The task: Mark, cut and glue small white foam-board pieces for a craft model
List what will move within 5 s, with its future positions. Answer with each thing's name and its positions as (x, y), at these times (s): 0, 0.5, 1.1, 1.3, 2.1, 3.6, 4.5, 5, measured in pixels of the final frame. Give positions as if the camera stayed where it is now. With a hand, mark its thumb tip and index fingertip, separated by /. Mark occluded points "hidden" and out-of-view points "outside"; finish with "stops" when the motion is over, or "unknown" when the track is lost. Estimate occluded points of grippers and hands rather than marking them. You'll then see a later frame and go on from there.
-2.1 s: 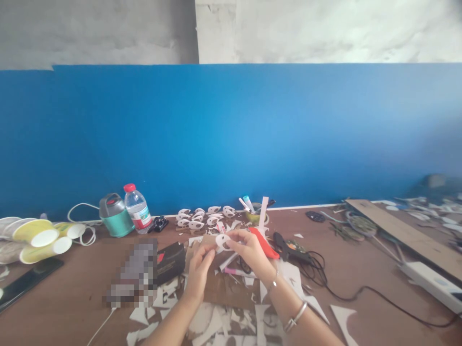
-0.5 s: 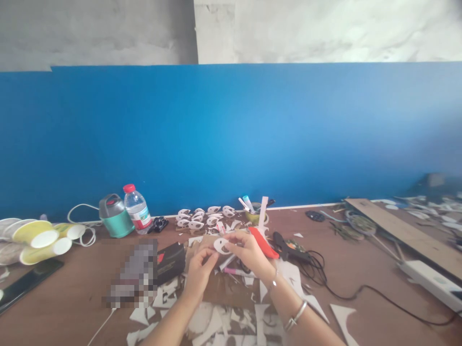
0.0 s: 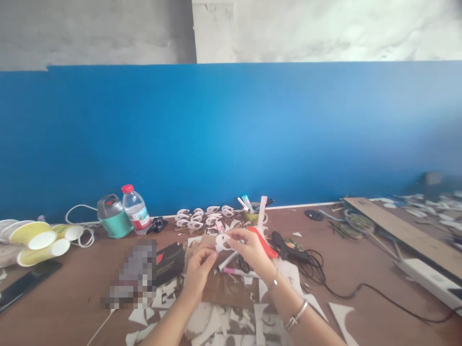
white oval foam cutout with holes: (223, 241) (221, 245) (221, 247) (221, 248) (221, 248) (223, 254) hidden hidden
left hand: (217, 251)/(218, 260) (217, 252)/(219, 259) (217, 253)/(219, 260) (217, 254)/(219, 260) (217, 254)/(218, 262) (207, 247)/(211, 254) (217, 255)/(220, 257) (220, 259)/(221, 260)
right hand: (227, 239)/(225, 236) (225, 244)/(221, 240) (224, 245)/(220, 244) (223, 246)/(220, 244) (222, 247)/(220, 244) (230, 276)/(224, 278) (224, 253)/(222, 253) (226, 254)/(222, 259)

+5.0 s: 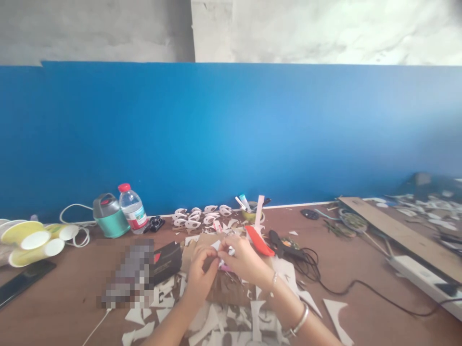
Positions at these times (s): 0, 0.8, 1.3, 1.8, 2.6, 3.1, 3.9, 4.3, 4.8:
black hot glue gun: (279, 244) (278, 244) (256, 230) (239, 245) stops
right hand: (223, 252)/(219, 257) (289, 251)/(279, 240) (248, 238)/(245, 237) (236, 260)/(240, 256) (237, 260)/(242, 259) stops

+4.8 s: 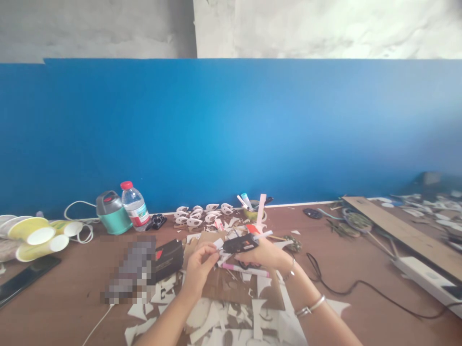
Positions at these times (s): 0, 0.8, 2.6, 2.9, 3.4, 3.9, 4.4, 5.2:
black hot glue gun: (240, 244) (241, 244) (282, 244) stops
white oval foam cutout with holes: (226, 249) (226, 249) (226, 249) (226, 249) (225, 249) (226, 231) (221, 236) (219, 239)
right hand: (240, 259)/(243, 258) (239, 260)/(244, 259) (295, 250)/(284, 241) (255, 233)/(254, 239) (226, 251)/(230, 251) (229, 230)/(233, 231) (223, 242)/(228, 242) (222, 243)/(226, 243)

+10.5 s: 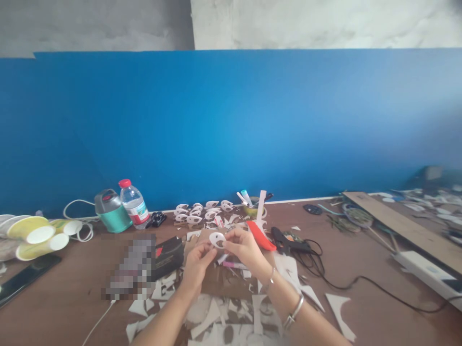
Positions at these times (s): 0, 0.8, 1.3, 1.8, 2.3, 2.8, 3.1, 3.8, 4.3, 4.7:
white oval foam cutout with holes: (217, 240) (217, 241) (218, 241) (218, 238) (220, 235) (220, 236) (225, 239) (225, 249) (225, 254) (225, 254)
left hand: (217, 248)/(216, 253) (217, 249)/(216, 254) (217, 248)/(215, 254) (217, 247)/(217, 253) (216, 248)/(216, 250) (216, 246)/(216, 248) (211, 243)/(215, 243) (218, 247)/(217, 256) stops
right hand: (220, 243)/(225, 242) (221, 244)/(225, 242) (221, 244)/(225, 242) (221, 242)/(225, 241) (224, 237)/(224, 234) (223, 236)/(225, 235) (229, 238)/(227, 236) (229, 244)/(225, 243) (237, 242)/(232, 245) (231, 245)/(226, 247)

